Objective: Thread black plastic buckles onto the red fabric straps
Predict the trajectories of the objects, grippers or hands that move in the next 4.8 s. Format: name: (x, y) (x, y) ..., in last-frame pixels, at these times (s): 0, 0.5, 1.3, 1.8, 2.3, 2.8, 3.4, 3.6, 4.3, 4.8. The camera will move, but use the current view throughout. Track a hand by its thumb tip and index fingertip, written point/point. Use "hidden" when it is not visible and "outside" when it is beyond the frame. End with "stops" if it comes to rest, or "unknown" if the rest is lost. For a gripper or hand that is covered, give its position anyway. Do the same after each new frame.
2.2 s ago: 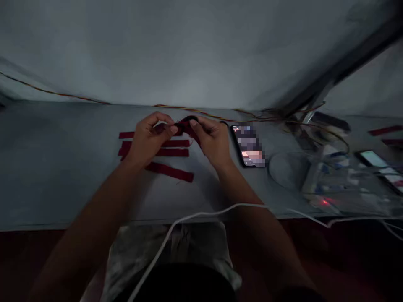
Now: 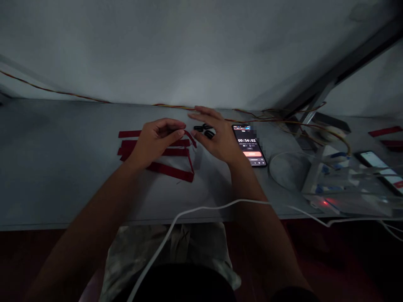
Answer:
red fabric strap: (188, 136) (200, 120) (178, 107) (146, 123) (138, 120) stops
red fabric strap: (166, 169) (166, 169) (166, 169) (166, 169) (153, 166) (163, 150) (155, 147) (154, 147) (152, 149) (149, 150)
red fabric strap: (166, 152) (166, 152) (166, 152) (166, 152) (153, 154) (147, 142) (130, 141) stops
left hand: (188, 133)/(185, 126) (193, 137)/(189, 129) (160, 111)/(171, 99) (161, 137)/(156, 121) (148, 145)/(146, 129) (168, 133)/(164, 121) (171, 140)/(171, 127) (175, 148)/(174, 138) (179, 153)/(177, 148) (181, 155)/(181, 149)
right hand: (191, 132)/(188, 117) (223, 110)/(215, 104) (201, 120)/(193, 107) (196, 128)/(190, 126) (182, 162)/(173, 155) (187, 145)/(178, 141) (200, 141)/(200, 135) (199, 148)/(198, 137) (204, 151)/(202, 142) (215, 147)/(215, 141)

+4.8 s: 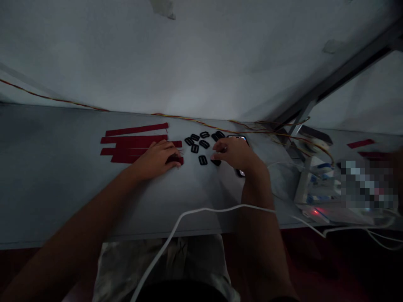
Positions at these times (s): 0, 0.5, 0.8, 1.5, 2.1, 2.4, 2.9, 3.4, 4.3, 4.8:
red fabric strap: (149, 159) (151, 161) (151, 165) (160, 161) (169, 162) (166, 173) (166, 173) (161, 176) (194, 165) (196, 168)
black plastic buckle: (204, 144) (204, 144) (205, 143) (180, 156) (192, 156) (192, 172) (192, 172) (202, 175) (220, 180) (223, 181)
black plastic buckle: (203, 159) (203, 159) (203, 159) hidden hidden (203, 160) (188, 149) (165, 134) (169, 150) (170, 152)
left hand: (180, 164)/(179, 158) (184, 163)/(181, 164) (186, 164)/(180, 165) (181, 157)/(175, 160) (182, 158)/(175, 160) (177, 163)/(177, 165) (185, 156)/(186, 145) (168, 134)/(168, 126) (173, 145)/(174, 140) (177, 149)/(177, 145)
right hand: (212, 157)/(213, 151) (210, 147)/(210, 144) (204, 145)/(203, 140) (180, 157)/(181, 154) (192, 158)/(195, 158) (201, 161)/(204, 158) (183, 156)/(189, 151) (153, 183)/(154, 174) (186, 143)/(188, 150) (242, 139)/(254, 132)

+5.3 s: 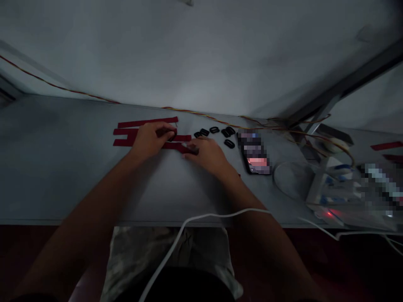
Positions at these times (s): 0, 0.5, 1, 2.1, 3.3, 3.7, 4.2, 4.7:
red fabric strap: (200, 158) (201, 162) (200, 162) (195, 158) (172, 155) (164, 167) (185, 153) (192, 143)
black plastic buckle: hidden hidden hidden (200, 160) (194, 151) (187, 154) (192, 152) (193, 143)
black plastic buckle: (171, 133) (179, 138) (183, 141) (189, 150) hidden hidden hidden hidden
left hand: (174, 134)/(175, 130) (182, 133)/(183, 129) (187, 143)/(187, 136) (193, 149)/(194, 144) (157, 161)/(156, 157) (184, 166)/(185, 148) (187, 159)/(190, 151) (190, 151)/(192, 142)
right hand: (183, 155)/(186, 149) (185, 145)/(183, 146) (184, 147)/(189, 140) (187, 149)/(194, 145) (189, 161)/(189, 148) (191, 154)/(189, 146) (194, 152)/(201, 153) (201, 141)/(200, 138)

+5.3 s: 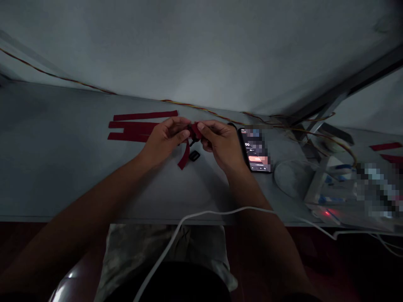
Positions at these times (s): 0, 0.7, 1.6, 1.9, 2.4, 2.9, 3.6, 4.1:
red fabric strap: (188, 146) (191, 134) (192, 138) (193, 144) (199, 129) (186, 131) (187, 131) (189, 134)
black plastic buckle: (192, 132) (190, 130) (190, 135) (191, 142) (192, 131) (188, 126) (191, 129) (190, 133)
left hand: (194, 133)/(190, 124) (189, 131)/(192, 122) (189, 132)/(195, 130) (190, 136)/(196, 139) (200, 140)/(187, 132) (185, 133)/(186, 127) (190, 134)/(193, 127) (194, 139)/(196, 130)
right hand: (196, 124)/(197, 126) (192, 126)/(201, 131) (195, 125)/(195, 129) (195, 135)/(198, 138) (208, 117)/(208, 125) (192, 125)/(192, 133) (196, 125)/(200, 129) (195, 127)/(199, 137)

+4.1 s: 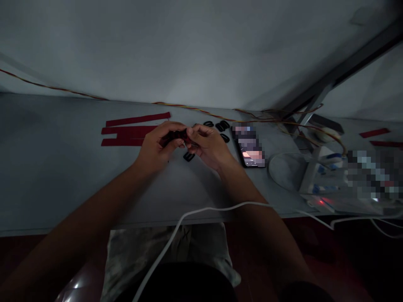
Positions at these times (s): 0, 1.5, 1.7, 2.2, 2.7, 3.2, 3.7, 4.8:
red fabric strap: (181, 135) (181, 142) (182, 140) (178, 134) (174, 134) (172, 142) (150, 170) (148, 170)
red fabric strap: (133, 142) (133, 142) (133, 142) (133, 142) (133, 142) (133, 142) (133, 142) (141, 144)
black plastic buckle: (182, 134) (182, 135) (183, 133) hidden hidden hidden (165, 169) (166, 170)
left hand: (186, 139)/(188, 131) (175, 137)/(176, 137) (178, 136)/(178, 134) (177, 136)/(181, 130) (164, 133)/(178, 132) (175, 141)/(176, 139) (137, 176)/(154, 170) (170, 148)/(174, 141)
right hand: (186, 128)/(191, 137) (182, 128)/(182, 129) (184, 127)/(184, 125) (181, 139)/(181, 128) (181, 135)/(182, 140) (177, 139)/(177, 141) (154, 176)/(152, 165) (212, 129)/(201, 124)

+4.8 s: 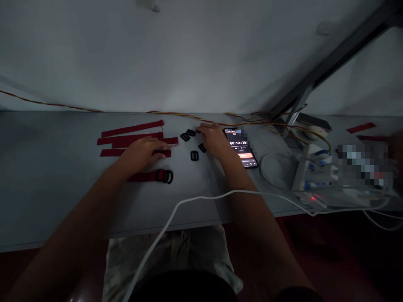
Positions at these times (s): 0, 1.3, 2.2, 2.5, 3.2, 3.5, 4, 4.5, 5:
red fabric strap: (135, 153) (143, 155) (143, 166) (145, 168) (160, 144) (162, 158) stops
black plastic buckle: (200, 129) (175, 144) (169, 157) (168, 163) (188, 139) (190, 156) (187, 160) hidden hidden
black plastic buckle: (195, 155) (195, 155) (195, 155) (195, 155) (195, 155) (195, 155) (196, 155) (166, 145) (154, 135)
left hand: (165, 155)/(168, 148) (168, 148)/(163, 158) (167, 161)/(162, 169) (169, 164)/(164, 171) (157, 141)/(152, 144) (155, 151)/(146, 152) (159, 146)/(157, 148) (167, 150)/(168, 142) (154, 136)/(155, 135)
right hand: (204, 134)/(194, 130) (177, 143)/(175, 139) (168, 159)/(172, 159) (169, 165)/(171, 160) (191, 140)/(186, 134) (189, 157)/(184, 155) (197, 162)/(196, 154) (159, 150)/(173, 139) (162, 162)/(163, 157)

